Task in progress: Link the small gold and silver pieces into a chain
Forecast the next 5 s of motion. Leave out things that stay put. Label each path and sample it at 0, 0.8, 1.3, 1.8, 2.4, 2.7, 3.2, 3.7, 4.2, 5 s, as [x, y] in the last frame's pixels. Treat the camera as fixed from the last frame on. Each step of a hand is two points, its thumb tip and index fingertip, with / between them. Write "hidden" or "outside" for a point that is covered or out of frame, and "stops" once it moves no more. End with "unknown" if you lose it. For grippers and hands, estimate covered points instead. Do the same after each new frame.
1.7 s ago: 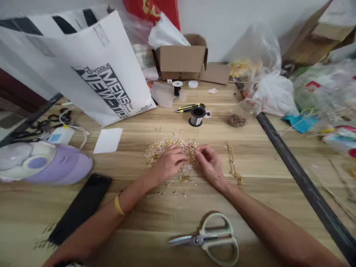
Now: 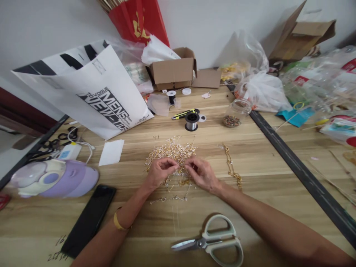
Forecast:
left hand: [180, 168]/[179, 168] [179, 169]/[178, 168] [180, 170]/[179, 169] [180, 170]/[179, 169] [180, 171]/[180, 170] [181, 172]/[180, 171] [180, 169]/[180, 171] [180, 170]/[180, 173] [181, 169]/[180, 174] [185, 176]/[187, 174]
right hand: [186, 167]/[185, 169] [183, 174]/[183, 176] [184, 175]/[183, 178] [183, 175]/[183, 177] [184, 174]/[184, 176] [184, 173]/[184, 175] [183, 172]/[184, 175] [182, 174]/[183, 175] [182, 173]/[182, 172] [186, 162]/[187, 165]

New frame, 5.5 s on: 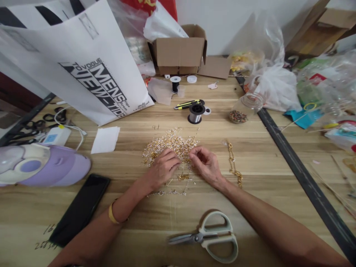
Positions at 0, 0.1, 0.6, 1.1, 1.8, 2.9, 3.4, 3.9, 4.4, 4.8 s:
left hand: [181, 164]/[182, 166] [181, 163]/[183, 165] [183, 170]/[189, 171] [179, 168]/[187, 170] [186, 169]/[192, 168] [195, 166]/[195, 168] [193, 165]/[192, 165] [184, 164]/[180, 163] stops
right hand: [190, 155]/[191, 157] [190, 154]/[191, 157] [193, 151]/[193, 154] [194, 150]/[195, 153] [194, 150]/[195, 153] [195, 152]/[194, 153] [195, 152]/[193, 153] [191, 157]/[190, 159] [186, 165]/[186, 166] [185, 167]/[185, 169]

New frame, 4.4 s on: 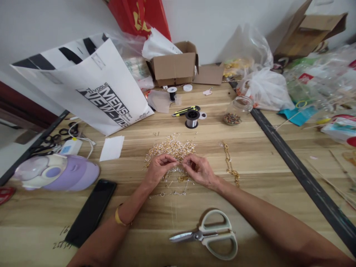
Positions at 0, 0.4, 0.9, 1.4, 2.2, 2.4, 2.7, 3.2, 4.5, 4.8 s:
left hand: [180, 164]/[177, 163] [179, 164]/[177, 163] [179, 165]/[177, 164] [179, 165]/[177, 164] [179, 166]/[179, 162] [179, 166]/[179, 161] [179, 166]/[179, 162] [179, 166]/[179, 163] [181, 170]/[182, 169] [181, 170]/[179, 168]

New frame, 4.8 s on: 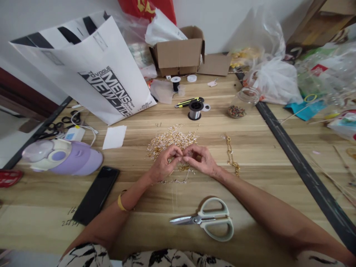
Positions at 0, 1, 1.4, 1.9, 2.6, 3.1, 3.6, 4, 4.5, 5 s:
thin gold and silver chain: [172, 182] [172, 182] [181, 182] [183, 181] [182, 178] [173, 179] [172, 175] stops
left hand: [183, 158]/[181, 157] [181, 155]/[182, 150] [190, 172]/[186, 173] [185, 172]/[183, 176] [185, 169]/[184, 173] [186, 165]/[183, 167] [184, 159]/[180, 161] [180, 156]/[178, 164] [180, 156]/[177, 159] [180, 157]/[174, 167]
right hand: [183, 159]/[185, 158] [183, 157]/[184, 158] [187, 148]/[190, 151] [188, 147]/[191, 150] [189, 147]/[191, 149] [188, 147]/[190, 150] [189, 147]/[191, 150] [191, 145]/[192, 147] [191, 142]/[193, 145] [192, 142]/[193, 145]

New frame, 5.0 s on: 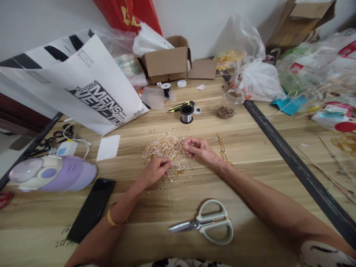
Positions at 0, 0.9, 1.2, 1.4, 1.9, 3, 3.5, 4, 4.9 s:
thin gold and silver chain: [166, 180] [165, 182] [164, 181] [164, 181] [164, 182] [163, 181] [161, 183] stops
left hand: [174, 163]/[169, 173] [177, 164]/[173, 171] [178, 164]/[175, 169] stops
right hand: [184, 147]/[186, 149] [179, 162]/[178, 164] [177, 161]/[178, 163] [178, 154]/[180, 157] [179, 161]/[179, 164] [180, 156]/[180, 158] [181, 155]/[180, 157] [178, 159]/[178, 159] [180, 160]/[178, 163]

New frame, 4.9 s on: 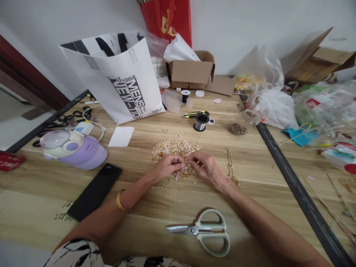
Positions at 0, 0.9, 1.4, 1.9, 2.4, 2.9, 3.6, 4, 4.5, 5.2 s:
thin gold and silver chain: [170, 179] [170, 179] [170, 179] [174, 178] [180, 177] [182, 177] [181, 176] [178, 177] stops
right hand: [191, 163]/[189, 165] [188, 161]/[188, 163] [188, 162]/[189, 164] [187, 163]/[189, 165] [189, 162]/[190, 164] [190, 162]/[190, 164] [189, 161]/[189, 164] [191, 161]/[189, 165] [190, 163]/[186, 156] [188, 164]/[187, 165]

